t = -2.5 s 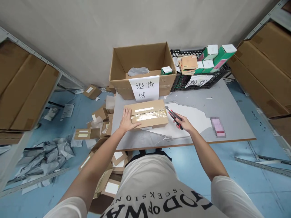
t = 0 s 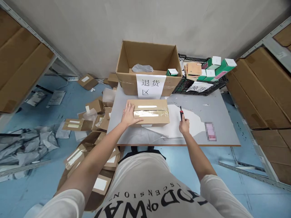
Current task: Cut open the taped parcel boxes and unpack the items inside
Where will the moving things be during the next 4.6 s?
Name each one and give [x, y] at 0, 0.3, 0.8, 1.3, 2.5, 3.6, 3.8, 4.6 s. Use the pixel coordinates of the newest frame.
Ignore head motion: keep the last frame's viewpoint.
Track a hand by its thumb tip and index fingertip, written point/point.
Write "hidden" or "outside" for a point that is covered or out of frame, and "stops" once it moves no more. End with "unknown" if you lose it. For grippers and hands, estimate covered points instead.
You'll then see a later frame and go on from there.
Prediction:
red and black utility knife: [182, 116] [176, 122] [175, 121] [173, 128] stops
left hand: [143, 120]/[135, 105] [143, 120]/[136, 107] [142, 119]/[136, 108] [147, 130]/[144, 118] [146, 132]/[144, 119] [129, 107]/[132, 105] [129, 106]/[131, 105] [138, 108]/[136, 108]
right hand: [181, 121]/[183, 115] [174, 128]/[177, 122] [173, 124]/[176, 119] [150, 111]/[149, 102] [153, 93]/[153, 90] [156, 121]/[157, 114] [157, 122]/[158, 116] [159, 125]/[156, 112]

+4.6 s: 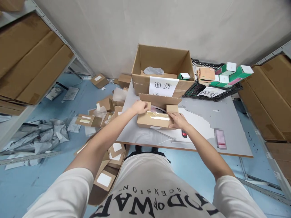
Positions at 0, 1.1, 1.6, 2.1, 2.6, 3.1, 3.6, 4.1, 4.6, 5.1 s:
red and black utility knife: [184, 133] [184, 133] [184, 133] [184, 133] [184, 133] [184, 123] [189, 123] [190, 121] [191, 119] [193, 124]
left hand: [150, 109]/[148, 108] [153, 108]/[156, 107] [142, 108]/[145, 107] [142, 109]/[145, 107] [144, 110]/[147, 107] [148, 115]/[147, 112] stops
right hand: [169, 127]/[167, 114] [172, 128]/[169, 117] [172, 129]/[170, 120] [171, 129]/[170, 119] [172, 125]/[174, 112] [181, 128]/[184, 124] [188, 127]/[185, 121] [189, 122]/[185, 117] [191, 123]/[186, 118] [192, 126]/[186, 123]

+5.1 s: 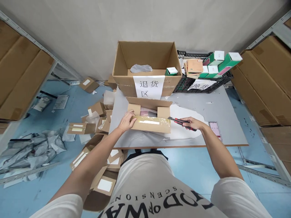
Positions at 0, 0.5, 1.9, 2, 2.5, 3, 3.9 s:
small brown cardboard parcel box: [149, 117] [149, 115] [144, 119] [143, 121] [144, 124] [146, 122] [137, 123]
red and black utility knife: [182, 123] [183, 134] [174, 134] stops
red paperback book: hidden hidden [143, 122] [143, 122] [143, 122] [143, 122] [133, 121]
left hand: [135, 119]/[135, 117] [135, 118]/[135, 117] [132, 128]/[131, 128] [130, 135]/[131, 135] [139, 130]/[129, 119] [124, 120]/[127, 113] [119, 119]/[122, 117]
right hand: [182, 125]/[177, 121] [182, 135]/[176, 131] [179, 121]/[184, 115] [178, 116]/[179, 111] [154, 124]/[162, 114] [176, 122]/[174, 114] [141, 121]/[138, 121]

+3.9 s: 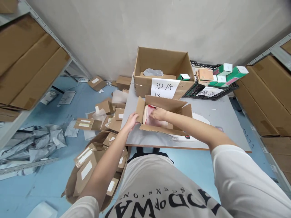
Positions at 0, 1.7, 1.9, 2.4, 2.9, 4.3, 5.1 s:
small brown cardboard parcel box: [165, 116] [166, 113] [168, 113] [168, 111] [173, 135] stops
red paperback book: [154, 117] [159, 114] [162, 113] [174, 105] [179, 106] [196, 127] [203, 131]
white foam wrapping sheet: [157, 119] [156, 112] [157, 110] [164, 105] [168, 98] [199, 104] [181, 117]
left hand: [139, 115]/[141, 114] [138, 116]/[138, 115] [135, 115]/[135, 114] [133, 110]/[134, 109] [131, 106]/[126, 103] [175, 149]/[173, 131] [171, 125]/[167, 116]
right hand: [156, 119]/[153, 119] [158, 119]/[158, 122] [159, 118]/[160, 120] [169, 106]/[168, 108] [186, 93]/[185, 87] [214, 121]/[212, 114] [213, 109]/[204, 97]

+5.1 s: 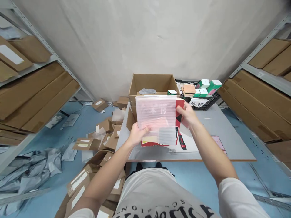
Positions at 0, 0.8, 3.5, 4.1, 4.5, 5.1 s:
red paperback book: [162, 123] [175, 118] [160, 124] [164, 120] [159, 117] [152, 124]
white foam wrapping sheet: [156, 119] [130, 115] [123, 131] stops
left hand: [151, 127]/[150, 122] [125, 121]/[126, 119] [141, 126]/[148, 120] [153, 128]/[147, 118] [166, 141]/[159, 123] [142, 135]/[149, 128]
right hand: [176, 111]/[173, 103] [189, 121]/[186, 117] [172, 131]/[171, 122] [175, 129]/[176, 118] [163, 135]/[165, 120] [167, 132]/[170, 119]

